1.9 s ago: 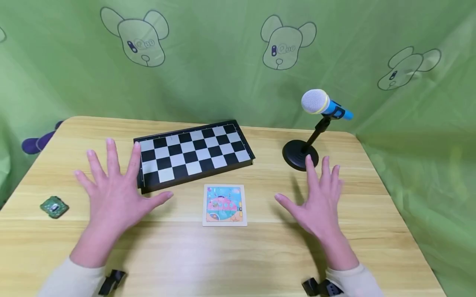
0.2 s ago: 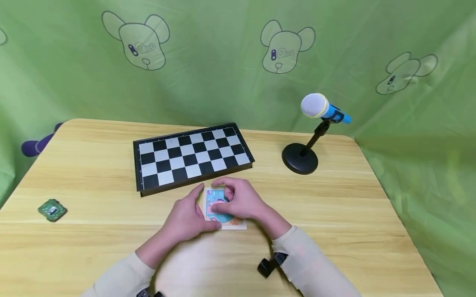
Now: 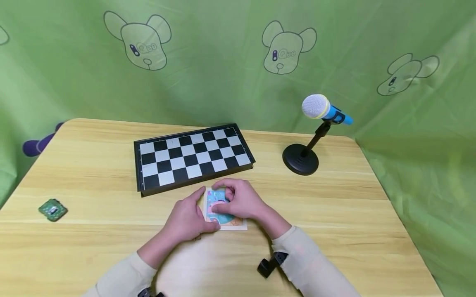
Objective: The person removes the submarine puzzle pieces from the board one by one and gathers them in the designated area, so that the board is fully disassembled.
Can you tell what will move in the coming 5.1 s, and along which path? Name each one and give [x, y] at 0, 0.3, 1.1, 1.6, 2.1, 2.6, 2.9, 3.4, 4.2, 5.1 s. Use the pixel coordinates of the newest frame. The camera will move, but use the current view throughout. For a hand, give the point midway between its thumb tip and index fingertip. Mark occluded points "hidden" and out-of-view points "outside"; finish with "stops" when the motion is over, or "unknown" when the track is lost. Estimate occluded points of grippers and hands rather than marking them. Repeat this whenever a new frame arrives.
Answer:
blue corner puzzle piece with pink marks: [213, 196] [213, 196] [213, 196] [214, 196] [215, 196] [215, 195] [216, 196] [231, 195] [256, 191] [257, 192]
right hand: [224, 198] [224, 199] [222, 199] [223, 198] [226, 198] [230, 196] [232, 196] [246, 194] [271, 190] [268, 192]

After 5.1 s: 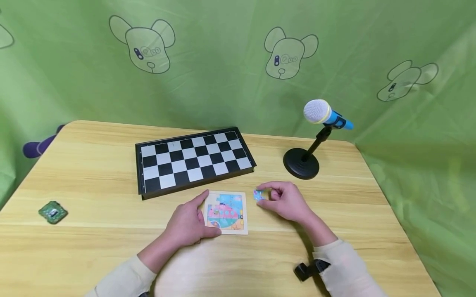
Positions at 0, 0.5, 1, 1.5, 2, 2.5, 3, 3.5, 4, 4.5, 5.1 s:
blue edge puzzle piece with periscope: [225, 200] [225, 200] [225, 200] [225, 200] [224, 201] [222, 200] [222, 201] [227, 197] [240, 196] [257, 194] [273, 195]
right hand: [269, 195] [248, 199] [231, 203] [230, 205] [230, 206] [236, 201] [236, 202] [242, 199] [256, 197] [271, 195] [286, 196]

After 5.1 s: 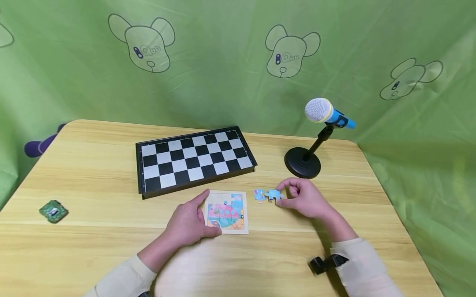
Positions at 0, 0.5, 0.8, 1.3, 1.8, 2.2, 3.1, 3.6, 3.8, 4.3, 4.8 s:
light blue corner puzzle piece with pale patch: [237, 200] [237, 200] [237, 200] [237, 200] [237, 200] [237, 203] [232, 202] [231, 202] [230, 202] [234, 199] [253, 197]
right hand: [287, 196] [289, 196] [288, 196] [274, 196] [253, 203] [245, 207] [244, 203] [245, 203] [244, 204] [248, 201] [264, 199]

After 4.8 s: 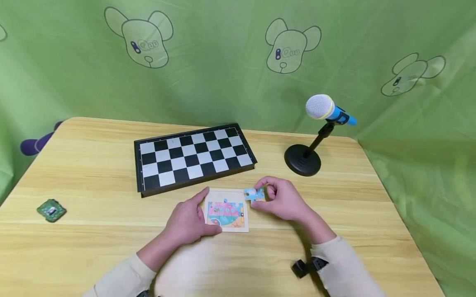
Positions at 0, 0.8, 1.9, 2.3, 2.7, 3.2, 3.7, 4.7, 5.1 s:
light blue corner puzzle piece with pale patch: [254, 195] [284, 191] [291, 195] stops
right hand: [265, 196] [298, 193] [304, 196] [292, 195] [273, 195] [247, 199] [230, 204] stops

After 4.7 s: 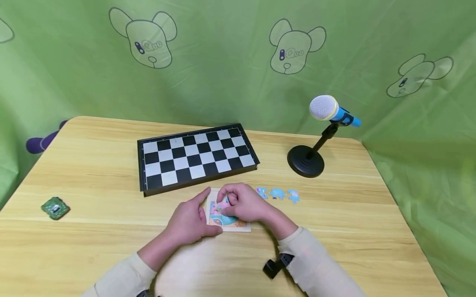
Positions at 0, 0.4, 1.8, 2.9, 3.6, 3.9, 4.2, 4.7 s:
pink submarine tail puzzle piece: [216, 209] [217, 208] [248, 204] [264, 207] hidden hidden hidden hidden
right hand: [231, 206] [230, 206] [261, 204] [278, 208] [251, 204] [239, 205] stops

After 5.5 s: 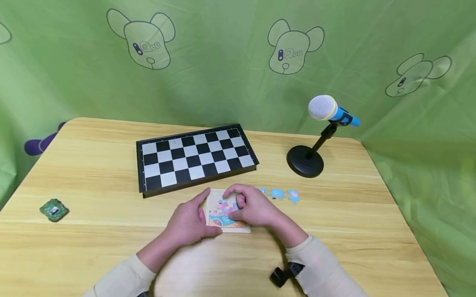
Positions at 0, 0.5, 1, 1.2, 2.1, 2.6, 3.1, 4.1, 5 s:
pink submarine body puzzle piece: [225, 208] [225, 210] [225, 212] [226, 212] [241, 210] [262, 209] [278, 210] [280, 210] hidden
right hand: [237, 207] [237, 212] [237, 213] [237, 214] [256, 211] [277, 211] [292, 211] [293, 209] [254, 208]

